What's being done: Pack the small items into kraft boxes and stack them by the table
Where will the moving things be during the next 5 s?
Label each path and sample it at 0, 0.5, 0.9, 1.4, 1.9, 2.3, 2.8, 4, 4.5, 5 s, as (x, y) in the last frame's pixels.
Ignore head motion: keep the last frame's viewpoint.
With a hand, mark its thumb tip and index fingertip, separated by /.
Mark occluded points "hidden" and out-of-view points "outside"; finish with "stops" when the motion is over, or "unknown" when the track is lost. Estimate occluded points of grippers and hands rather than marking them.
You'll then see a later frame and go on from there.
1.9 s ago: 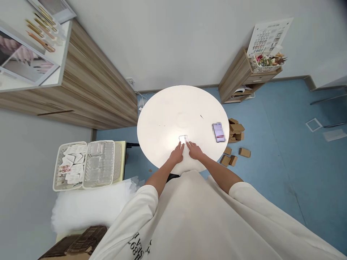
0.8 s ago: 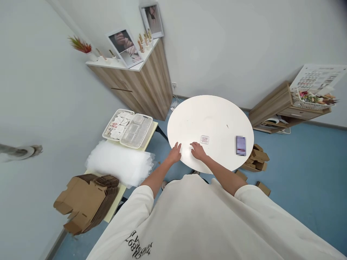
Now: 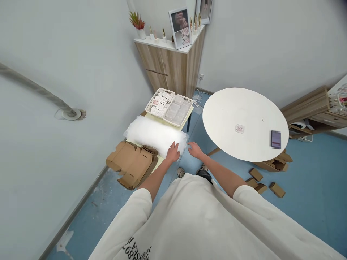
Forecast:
translucent bubble wrap sheet: hidden hidden hidden (155, 134) (154, 132) (160, 130) (204, 129) (236, 126) (229, 124) (242, 124)
left hand: (179, 152)/(178, 144) (174, 150)/(173, 143) (172, 150)/(172, 144) (172, 150)/(170, 142) (170, 149)/(171, 145) (179, 145)/(179, 138) (204, 140)/(205, 133) (231, 138)/(231, 134) (228, 139)/(231, 135) (232, 135)/(234, 131)
right hand: (189, 148)/(187, 144) (179, 142)/(177, 138) (174, 139)/(172, 135) (172, 139)/(170, 137) (169, 136)/(167, 134) (188, 129)/(185, 127) (223, 129)/(220, 123) (249, 132)/(247, 132) (238, 126)/(235, 124) (255, 130)/(251, 127)

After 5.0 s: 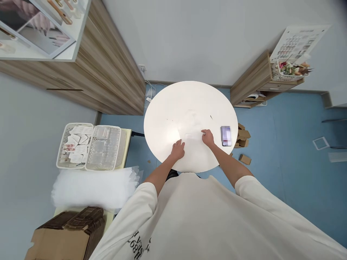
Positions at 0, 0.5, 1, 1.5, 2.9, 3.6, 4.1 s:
small clear plastic nail case: hidden hidden (188, 138) (187, 136) (196, 145) stops
left hand: (182, 151)/(185, 144) (183, 144)/(186, 137) (184, 143)/(185, 136) (189, 142)/(184, 135) (192, 150)/(194, 142) (187, 154)/(191, 147) (197, 157)/(195, 149)
right hand: (205, 136)/(201, 132) (205, 141)/(204, 136) (201, 150)/(201, 139) (190, 155)/(189, 143) (201, 160)/(200, 156) (200, 147)/(199, 146) (201, 151)/(199, 151)

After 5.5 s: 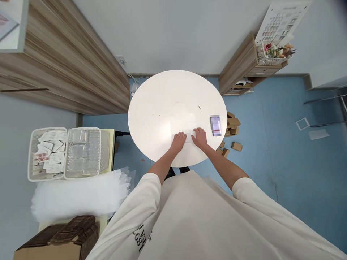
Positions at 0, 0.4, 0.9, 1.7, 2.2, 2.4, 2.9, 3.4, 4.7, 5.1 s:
translucent bubble wrap sheet: (183, 131) (180, 134) (180, 130) (180, 131) (180, 132) (179, 132) (176, 130) (175, 132) (179, 127) (179, 126)
left hand: (181, 142)/(186, 136) (182, 148)/(183, 143) (178, 139)/(180, 137) (180, 142)/(186, 135) (182, 141)/(186, 132) (181, 141)/(185, 132) (177, 139)/(177, 129) (170, 139)/(166, 138) (179, 138)/(178, 135) (178, 138)/(180, 134)
right hand: (193, 136)/(193, 132) (187, 147)/(183, 143) (184, 139)/(182, 138) (192, 134)/(196, 132) (191, 136)/(193, 136) (191, 137)/(192, 135) (182, 137)/(181, 134) (180, 138)/(180, 132) (181, 140)/(179, 132) (186, 140)/(181, 133)

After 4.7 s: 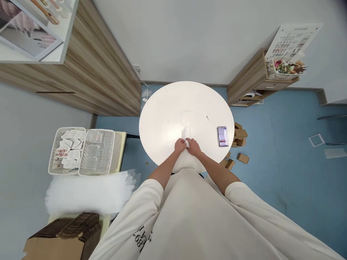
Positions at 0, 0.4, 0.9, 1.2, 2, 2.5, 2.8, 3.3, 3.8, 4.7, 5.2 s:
translucent bubble wrap sheet: (186, 135) (186, 134) (186, 136) (186, 137) (185, 138) (184, 138) (184, 137) (171, 137) (161, 134) stops
left hand: (185, 146)/(184, 143) (185, 145)/(187, 141) (183, 150)/(188, 140) (184, 149)/(188, 140) (183, 145)/(184, 142) (183, 150)/(184, 141) (181, 152)/(185, 142) (169, 152)/(171, 141) (159, 149)/(160, 137) (162, 171)/(159, 160) (140, 203)/(134, 193)
right hand: (187, 148)/(186, 140) (192, 148)/(187, 142) (193, 150)/(186, 144) (192, 152)/(186, 144) (190, 145)/(186, 143) (188, 136)/(187, 133) (188, 139)/(189, 136) (175, 140)/(176, 137) (165, 141)/(164, 135) (172, 164)/(170, 157) (150, 190)/(147, 182)

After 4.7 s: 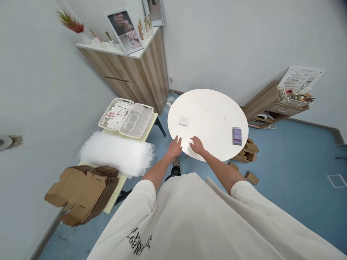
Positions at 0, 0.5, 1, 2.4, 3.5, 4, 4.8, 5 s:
foldable kraft cardboard box: (76, 194) (76, 194) (76, 194) (74, 189) (204, 138) (212, 120) (203, 128) (203, 128)
left hand: (183, 147)/(182, 138) (161, 165)/(158, 156) (103, 197)/(98, 190) (58, 215)/(61, 198) (193, 143)/(201, 136) (201, 122)/(209, 119) (197, 142)/(200, 134) (197, 143)/(199, 134)
right hand: (191, 143)/(190, 139) (171, 157)/(168, 152) (113, 186)/(108, 183) (79, 184)/(77, 181) (213, 141)/(210, 135) (220, 126)/(218, 119) (208, 144)/(208, 136) (209, 145)/(209, 137)

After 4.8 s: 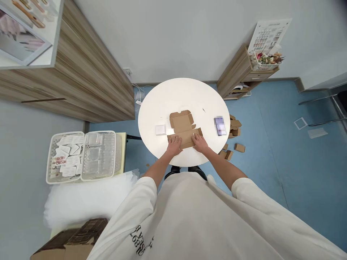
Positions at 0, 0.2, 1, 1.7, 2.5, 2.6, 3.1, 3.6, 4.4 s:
left hand: (182, 150)/(182, 139) (182, 150)/(182, 139) (183, 144)/(183, 138) (183, 144)/(184, 135) (182, 144)/(183, 136) (179, 144)/(181, 135) (173, 140)/(171, 138) (180, 139)/(177, 138) (176, 140)/(176, 141)
right hand: (194, 147)/(192, 137) (195, 146)/(193, 137) (194, 124)/(195, 124) (195, 125)/(195, 126) (188, 143)/(189, 139) (188, 143)/(189, 139) (188, 143)/(189, 139) (188, 143)/(187, 136) (188, 144)/(187, 136)

